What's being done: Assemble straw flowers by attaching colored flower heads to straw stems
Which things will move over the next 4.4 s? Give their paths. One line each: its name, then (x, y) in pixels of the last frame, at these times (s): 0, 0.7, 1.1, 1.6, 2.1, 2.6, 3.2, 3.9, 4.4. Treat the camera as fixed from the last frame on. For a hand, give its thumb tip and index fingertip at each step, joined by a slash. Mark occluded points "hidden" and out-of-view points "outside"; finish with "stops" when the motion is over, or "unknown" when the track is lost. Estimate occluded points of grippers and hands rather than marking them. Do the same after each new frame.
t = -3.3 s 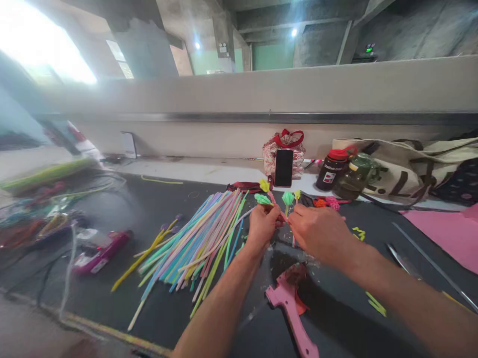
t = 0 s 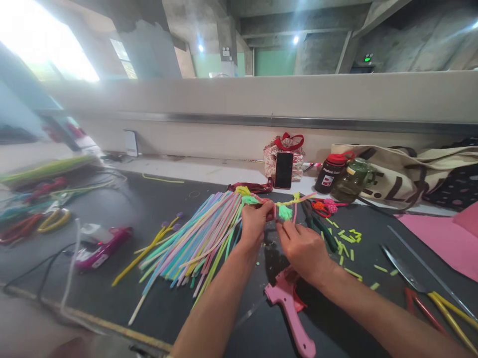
pink-stemmed straw flower with yellow head and green leaves: (275, 206) (274, 207) (288, 217) (288, 214) (288, 222) (291, 222) (297, 219) stops
left hand: (273, 202)/(272, 205) (273, 209)/(273, 207) (287, 217)/(286, 214) (286, 210)/(284, 212) (288, 222)/(287, 218) (289, 222)/(288, 219) (300, 218)/(301, 216) (297, 213)/(295, 218) (298, 213)/(298, 219)
right hand: (286, 234)/(279, 227) (294, 227)/(288, 225) (294, 228)/(291, 225) (283, 222)/(287, 218) (289, 226)/(292, 226) (293, 229)/(294, 230) (299, 223)/(295, 222) (297, 218)/(298, 223) (298, 216)/(304, 225)

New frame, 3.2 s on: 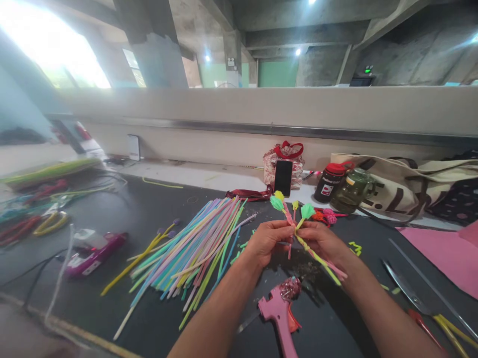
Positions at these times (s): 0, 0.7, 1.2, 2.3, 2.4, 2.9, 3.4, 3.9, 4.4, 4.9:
pink-stemmed straw flower with yellow head and green leaves: (294, 231) (291, 229) (292, 231) (286, 227) (288, 228) (291, 224) (290, 224) (289, 223) (302, 236) (335, 271)
left hand: (296, 230)/(298, 228) (294, 225)/(292, 230) (295, 225)/(295, 231) (290, 223)/(290, 225) (290, 226)/(292, 227) (291, 227)/(295, 223) (293, 227)/(288, 229) (289, 226)/(286, 229) (298, 238)/(297, 243) (331, 271)/(332, 277)
right hand: (296, 235)/(293, 233) (294, 230)/(295, 235) (295, 227)/(301, 238) (290, 228)/(291, 227) (291, 226)/(291, 228) (295, 224)/(293, 224) (295, 224)/(298, 227) (295, 226)/(294, 228) (327, 241)/(324, 248) (325, 243)/(324, 247)

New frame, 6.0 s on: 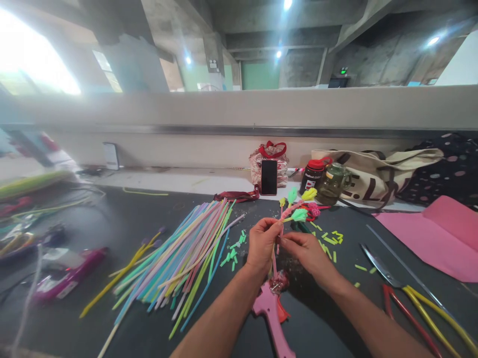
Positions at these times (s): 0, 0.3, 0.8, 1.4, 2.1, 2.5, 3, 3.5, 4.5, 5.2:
pink-stemmed straw flower with yellow head and green leaves: (280, 222) (278, 220) (279, 219) (286, 231) (284, 231) (284, 234) (278, 235) (278, 229) (278, 225) (280, 231)
left hand: (282, 225)/(280, 228) (279, 222)/(276, 222) (281, 224)/(279, 222) (288, 227)/(285, 230) (287, 227)/(284, 226) (290, 237)/(288, 236) (281, 230)/(274, 226) (281, 234)/(277, 227) (282, 224)/(273, 223) (282, 230)/(278, 230)
right hand: (281, 241)/(279, 249) (281, 224)/(278, 223) (280, 220)/(277, 220) (288, 238)/(291, 247) (287, 233)/(290, 239) (289, 233)/(289, 235) (290, 229)/(287, 233) (285, 233)/(276, 230) (282, 227)/(277, 228) (295, 236)/(298, 245)

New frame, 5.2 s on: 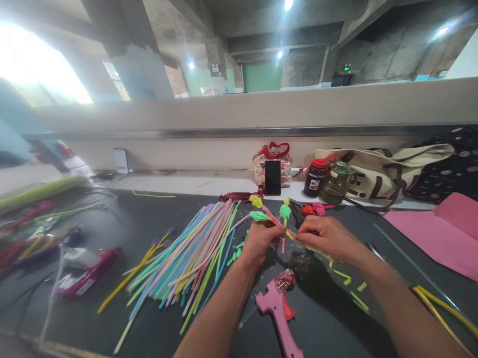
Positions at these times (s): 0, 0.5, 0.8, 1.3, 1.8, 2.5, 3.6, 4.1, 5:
pink-stemmed straw flower with yellow head and green leaves: (285, 230) (273, 221) (279, 226) (285, 238) (275, 223) (284, 235) (287, 229) stops
left hand: (287, 229)/(283, 230) (275, 218)/(269, 224) (279, 224)/(273, 226) (287, 237)/(281, 237) (274, 218)/(268, 221) (286, 233)/(277, 232) (284, 225)/(287, 227) (288, 225)/(286, 233) (288, 226)/(285, 232)
right hand: (299, 235)/(303, 244) (276, 245)/(269, 242) (287, 233)/(283, 236) (298, 229)/(296, 234) (281, 241)/(277, 239) (293, 229)/(290, 229) (291, 234)/(293, 238) (286, 231)/(290, 239) (287, 233)/(289, 238)

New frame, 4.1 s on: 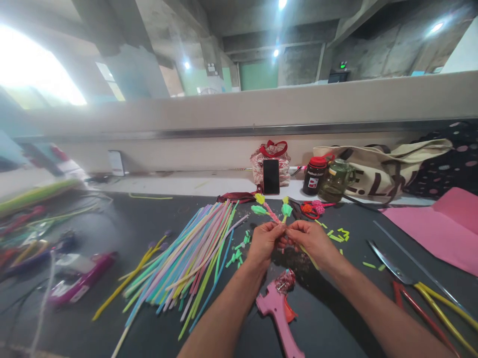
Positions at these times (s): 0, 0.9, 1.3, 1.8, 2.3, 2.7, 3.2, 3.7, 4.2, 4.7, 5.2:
pink-stemmed straw flower with yellow head and green leaves: (284, 228) (283, 227) (282, 229) (282, 229) (279, 227) (280, 228) (283, 229) (271, 222) (273, 224) (278, 227) (277, 225)
left hand: (286, 225)/(285, 233) (287, 226)/(284, 232) (286, 226)/(282, 233) (285, 226)/(282, 233) (282, 224)/(280, 232) (283, 226)/(280, 229) (285, 224)/(284, 227) (275, 220)/(270, 222) (277, 221)/(276, 224) (283, 223)/(281, 227) (285, 225)/(280, 226)
right hand: (284, 231)/(290, 239) (286, 232)/(288, 238) (286, 234)/(288, 239) (309, 216)/(305, 227) (311, 242)/(305, 236) (305, 243)/(304, 248) (301, 236)/(303, 241) (288, 235)/(290, 241) (289, 236)/(286, 231) (291, 237)/(289, 236) (289, 233)/(289, 232)

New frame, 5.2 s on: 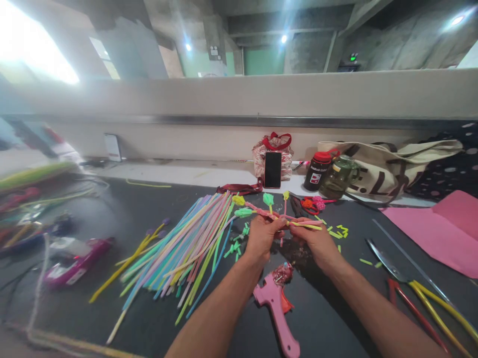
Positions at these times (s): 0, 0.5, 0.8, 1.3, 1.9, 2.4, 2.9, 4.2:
pink-stemmed straw flower with yellow head and green leaves: (279, 219) (277, 220) (280, 225) (279, 226) (275, 222) (282, 225) (274, 215) (270, 214)
left hand: (287, 220)/(281, 220) (283, 219)/(279, 220) (289, 227)/(281, 224) (290, 231)/(282, 227) (283, 224)/(276, 220) (289, 227)/(283, 224) (281, 216)/(275, 216) (278, 214)/(271, 214)
right hand: (290, 227)/(289, 226) (298, 229)/(293, 229) (298, 239)/(301, 244) (300, 241)/(296, 240) (294, 234)/(293, 236) (296, 237)/(299, 243) (290, 230)/(289, 233) (287, 231)/(281, 231)

